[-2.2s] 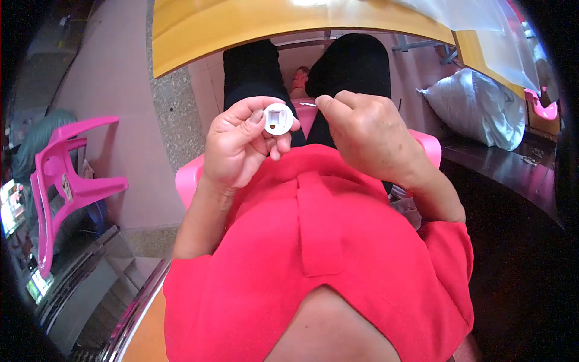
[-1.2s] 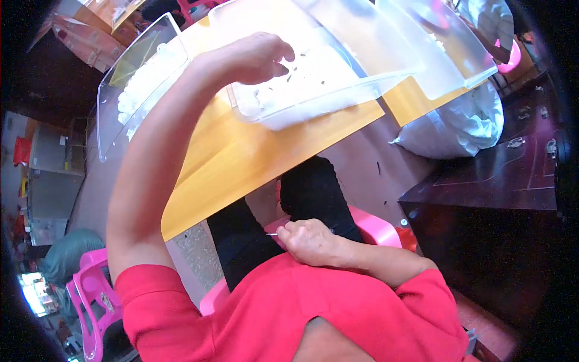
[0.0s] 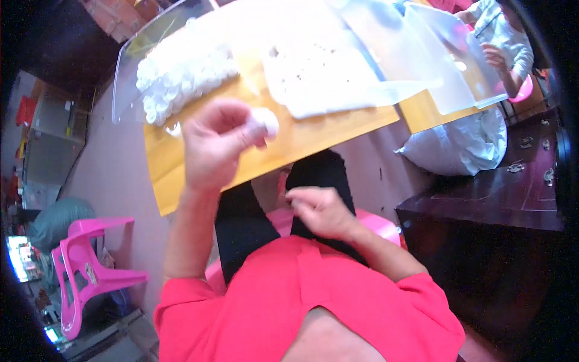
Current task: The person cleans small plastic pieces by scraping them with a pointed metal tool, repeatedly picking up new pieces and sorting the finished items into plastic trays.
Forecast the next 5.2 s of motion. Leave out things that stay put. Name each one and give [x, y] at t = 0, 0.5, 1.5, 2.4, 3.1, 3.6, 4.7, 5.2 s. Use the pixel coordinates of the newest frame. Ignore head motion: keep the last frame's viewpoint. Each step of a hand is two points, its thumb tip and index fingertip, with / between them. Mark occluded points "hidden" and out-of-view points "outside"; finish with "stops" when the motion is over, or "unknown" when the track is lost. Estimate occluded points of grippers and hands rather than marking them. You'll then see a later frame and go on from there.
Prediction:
pointed metal scraping tool: [284, 195] [271, 183] [265, 210] [257, 208] [261, 203] stops
small round white plastic piece: [263, 123] [263, 199] [251, 204] stops
left hand: [262, 127]/[255, 116] [256, 204]/[258, 193] [246, 212]/[248, 194] [247, 215]/[247, 196] [249, 214]/[247, 195] [253, 216]/[251, 199] stops
right hand: [297, 206]/[291, 196] [271, 195]/[265, 194] [281, 222]/[268, 202] [273, 220]/[258, 205] [281, 219]/[266, 199] [278, 222]/[271, 206] [280, 222]/[273, 207] [274, 220]/[267, 212]

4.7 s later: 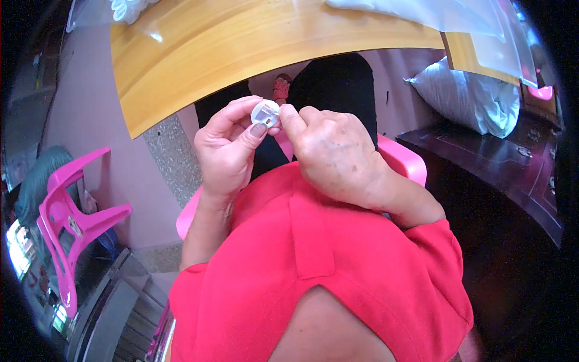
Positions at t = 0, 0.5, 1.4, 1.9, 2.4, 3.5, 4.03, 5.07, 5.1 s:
pointed metal scraping tool: [275, 113] [276, 110] [275, 112] [278, 118] [270, 112] [274, 117] [275, 120] [286, 123] [286, 123]
small round white plastic piece: [265, 114] [264, 110] [265, 107] [269, 113] [259, 105] [265, 110] [271, 114] [277, 117] [277, 117]
left hand: [264, 127]/[260, 100] [267, 125]/[257, 98] [268, 125]/[256, 102] [273, 128]/[264, 109] [264, 121]/[251, 101] [269, 125]/[259, 106] [272, 123]/[268, 109] [267, 124]/[272, 102] [268, 125]/[272, 102]
right hand: [303, 138]/[295, 116] [296, 134]/[286, 122] [290, 136]/[283, 128] [296, 142]/[296, 130] [285, 136]/[287, 128] [290, 137]/[290, 133] [296, 141]/[296, 132] [306, 138]/[313, 134] [306, 138]/[313, 134]

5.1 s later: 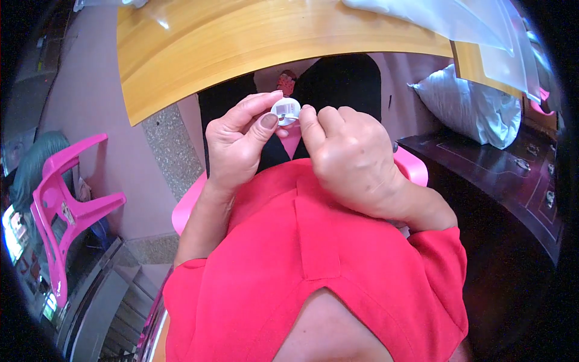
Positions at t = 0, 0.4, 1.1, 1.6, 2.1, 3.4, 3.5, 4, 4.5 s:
pointed metal scraping tool: [294, 118] [289, 118] [298, 114] [320, 110] [322, 103] [318, 101] [322, 100] [325, 82] [316, 89]
small round white plastic piece: [285, 111] [285, 113] [286, 114] [298, 108] [274, 70] hidden hidden hidden hidden
small round white plastic piece: hidden hidden hidden hidden hidden hidden hidden [305, 100] [292, 107]
left hand: [275, 119]/[281, 96] [278, 118]/[281, 99] [266, 113]/[282, 92] [289, 123]/[290, 93] [264, 81]/[254, 53] unknown
right hand: [313, 135]/[321, 131] [307, 132]/[320, 127] [328, 134]/[324, 122] [342, 129]/[337, 115] [339, 123]/[340, 116] [334, 122]/[334, 111] [337, 119]/[335, 110] [326, 98]/[308, 87] [311, 108]/[298, 105]

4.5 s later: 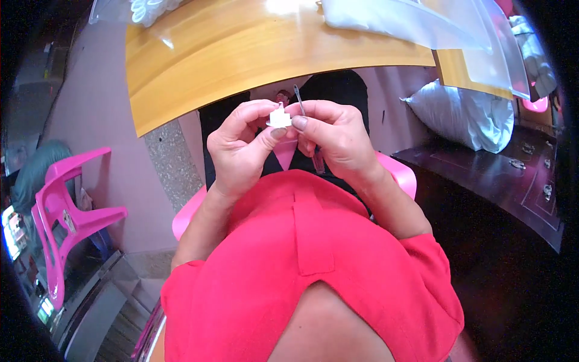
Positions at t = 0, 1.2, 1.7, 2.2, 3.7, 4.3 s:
pointed metal scraping tool: [300, 102] [294, 111] [280, 127] [279, 121] [278, 121] [282, 129]
small round white plastic piece: [280, 119] [266, 119] [265, 121] [266, 121] [268, 122] [271, 131]
left hand: [283, 129]/[276, 110] [268, 133]/[266, 106] [266, 134]/[262, 109] [265, 132]/[263, 106] [268, 134]/[265, 111] [273, 139]/[272, 120]
right hand: [296, 118]/[286, 117] [300, 126]/[287, 108] [292, 141]/[282, 119] [295, 138]/[278, 122] [294, 140]/[292, 117] [310, 144]/[304, 131]

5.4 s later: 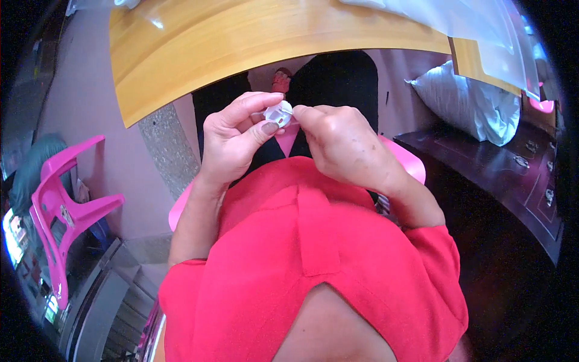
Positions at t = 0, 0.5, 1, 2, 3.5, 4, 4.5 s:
pointed metal scraping tool: [289, 113] [286, 112] [281, 118] [281, 115] [282, 122] [281, 129] [300, 103]
small round white plastic piece: [279, 114] [273, 106] [274, 112] [272, 112] [277, 115] [278, 126] outside
left hand: [279, 128]/[280, 100] [277, 122]/[269, 94] [278, 124]/[274, 99] [277, 123]/[275, 101] [268, 115]/[276, 100] [272, 119]/[280, 113] unknown
right hand: [308, 134]/[307, 128] [297, 127]/[295, 127] [300, 139]/[297, 128] [299, 134]/[303, 127] [302, 139]/[309, 132] [308, 144]/[311, 134] [319, 123]/[318, 113]

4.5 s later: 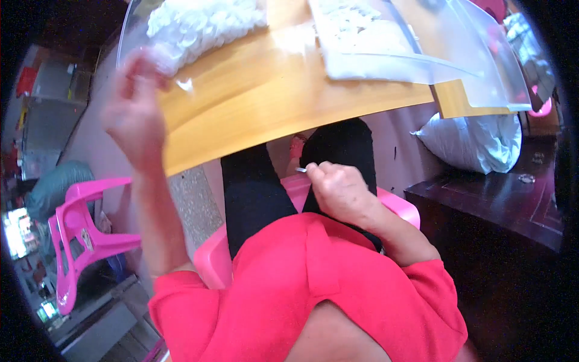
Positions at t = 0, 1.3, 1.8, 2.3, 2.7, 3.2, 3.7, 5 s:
pointed metal scraping tool: [302, 169] [300, 172] [313, 145] [294, 163] [282, 172] [291, 186] [289, 183] [289, 176]
small round white plastic piece: hidden [367, 3] [282, 165] [289, 184] [287, 193] [276, 181] [276, 182] [279, 177]
left hand: [152, 64]/[149, 51] [352, 5]/outside [264, 160]/[279, 149] [276, 174]/[287, 172] [282, 190]/[288, 167] [272, 188]/[277, 163] [273, 191]/[277, 168] [270, 178]/[278, 163]
right hand: [318, 184]/[316, 176] [315, 186]/[315, 181] [315, 160]/[306, 149] [299, 178]/[299, 174] [295, 186]/[290, 180] [307, 200]/[296, 181] [302, 198]/[290, 181] [299, 195]/[298, 175]

